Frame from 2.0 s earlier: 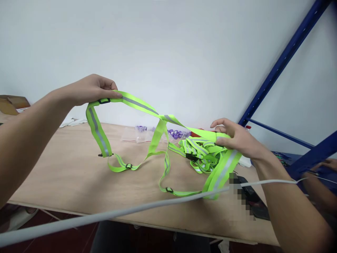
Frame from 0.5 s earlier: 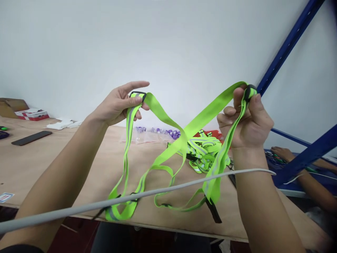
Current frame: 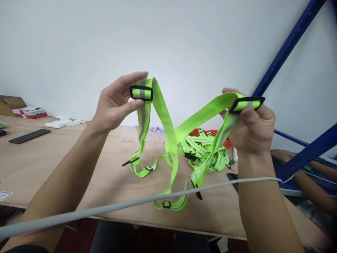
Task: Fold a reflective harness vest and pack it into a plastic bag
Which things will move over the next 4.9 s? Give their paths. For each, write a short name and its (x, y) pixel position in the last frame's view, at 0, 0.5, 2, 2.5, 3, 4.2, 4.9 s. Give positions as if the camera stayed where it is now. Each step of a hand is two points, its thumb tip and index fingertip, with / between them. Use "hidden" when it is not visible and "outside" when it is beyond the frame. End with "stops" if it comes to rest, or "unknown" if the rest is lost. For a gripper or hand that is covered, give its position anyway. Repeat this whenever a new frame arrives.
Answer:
neon green reflective harness vest: (172, 144) (169, 145) (157, 181) (157, 175) (159, 178) (165, 172) (159, 170)
left hand: (146, 102)/(142, 74) (140, 90)/(135, 75) (136, 184)/(133, 186) (106, 157)/(101, 162) (126, 165)/(124, 153) (195, 218)/(206, 212) (197, 235)/(202, 207)
right hand: (240, 106)/(232, 103) (240, 100)/(227, 98) (190, 200)/(192, 198) (214, 185)/(215, 185) (213, 185)/(212, 182) (227, 174)/(225, 173) (221, 174)/(215, 164)

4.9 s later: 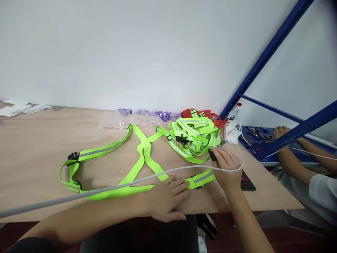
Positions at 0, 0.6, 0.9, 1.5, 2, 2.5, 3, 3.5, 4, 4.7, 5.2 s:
left hand: (187, 220)/(192, 191) (169, 216)/(168, 204) (168, 196)/(166, 178) (158, 190)/(160, 177) (153, 198)/(156, 186) (154, 197)/(158, 186) (154, 200)/(158, 187) (155, 200)/(158, 185) (69, 160)/(64, 155) (79, 167)/(73, 166) (65, 159)/(57, 161)
right hand: (214, 157)/(209, 147) (171, 184)/(162, 173) (183, 192)/(181, 174) (194, 190)/(190, 174) (198, 187)/(194, 173) (176, 158)/(175, 145) (153, 128)/(156, 129) (153, 126)/(159, 128) (150, 152)/(155, 151) (105, 201)/(107, 192) (121, 187)/(124, 192)

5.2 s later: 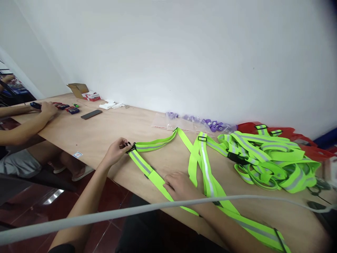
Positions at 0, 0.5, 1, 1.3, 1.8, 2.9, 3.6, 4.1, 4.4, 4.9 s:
neon green reflective harness vest: (192, 169) (192, 169) (193, 166) (192, 178) (192, 174) (192, 170) stops
left hand: (133, 145)/(128, 144) (135, 147)/(133, 146) (140, 162)/(142, 160) (140, 159)/(142, 155) (135, 154)/(137, 152) (135, 149)/(135, 154) (130, 150)/(127, 154) (129, 148)/(127, 152) (129, 147)/(127, 151) (132, 147)/(129, 151)
right hand: (166, 184)/(168, 189) (166, 184)/(169, 189) (166, 178)/(172, 182) (168, 156)/(167, 153) (167, 142)/(166, 144) (143, 171)/(146, 170) (142, 183)/(146, 175) (148, 184)/(150, 179) (152, 185)/(153, 181) (167, 194)/(166, 185)

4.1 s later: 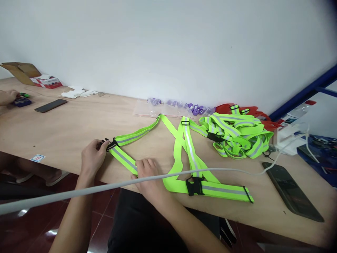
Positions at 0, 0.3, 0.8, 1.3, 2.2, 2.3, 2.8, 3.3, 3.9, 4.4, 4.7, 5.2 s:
neon green reflective harness vest: (178, 155) (177, 154) (177, 153) (176, 163) (177, 150) stops
left hand: (108, 141)/(106, 146) (108, 140)/(105, 145) (111, 140)/(109, 145) (114, 146)/(109, 138) (155, 186)/(163, 165) (157, 190)/(164, 166) (160, 203)/(164, 171) (157, 201)/(162, 173) (159, 165)/(164, 158) (155, 163)/(158, 153) (153, 162)/(155, 155) (153, 169)/(157, 156)
right hand: (134, 175)/(136, 170) (138, 175)/(139, 172) (154, 181)/(153, 173) (166, 145)/(162, 137) (160, 118)/(160, 116) (160, 117)/(159, 115) (169, 109)/(165, 107) (170, 113)/(167, 107) (187, 186)/(182, 176) (177, 196)/(172, 186) stops

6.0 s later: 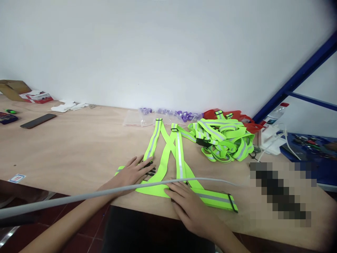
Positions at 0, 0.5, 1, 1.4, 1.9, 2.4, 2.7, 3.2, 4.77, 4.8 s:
left hand: (148, 176)/(157, 166) (145, 170)/(151, 164) (152, 180)/(154, 167) (161, 196)/(164, 181) (161, 193)/(164, 181) (164, 194)/(164, 180) (165, 197)/(165, 181) (163, 199)/(163, 178) (123, 186)/(122, 173) (123, 186)/(122, 173)
right hand: (175, 202)/(162, 192) (187, 199)/(178, 186) (186, 198)/(178, 186) (187, 198)/(181, 186) (188, 196)/(184, 185) (185, 195)/(182, 185) (181, 195)/(179, 185) (186, 197)/(184, 180) (229, 207)/(223, 190) (229, 207)/(223, 190)

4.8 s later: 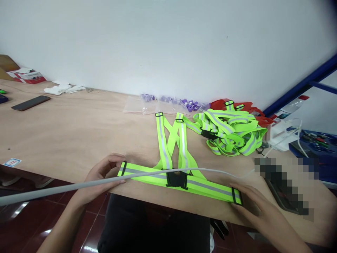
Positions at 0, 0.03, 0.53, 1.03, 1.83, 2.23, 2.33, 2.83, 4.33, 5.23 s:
left hand: (124, 176)/(123, 163) (124, 176)/(124, 163) (123, 179)/(121, 176) (124, 178)/(131, 167) (143, 181)/(150, 165) (180, 218)/(187, 187) (180, 217)/(186, 186) (176, 211)/(186, 186) (174, 212)/(175, 185) (169, 197)/(175, 185)
right hand: (232, 200)/(227, 183) (232, 201)/(227, 183) (235, 201)/(230, 185) (233, 201)/(226, 186) (220, 190)/(214, 174) (181, 163)/(174, 152) (174, 161)/(168, 149) (168, 154)/(163, 142) (183, 127)/(180, 123) (188, 116)/(187, 111)

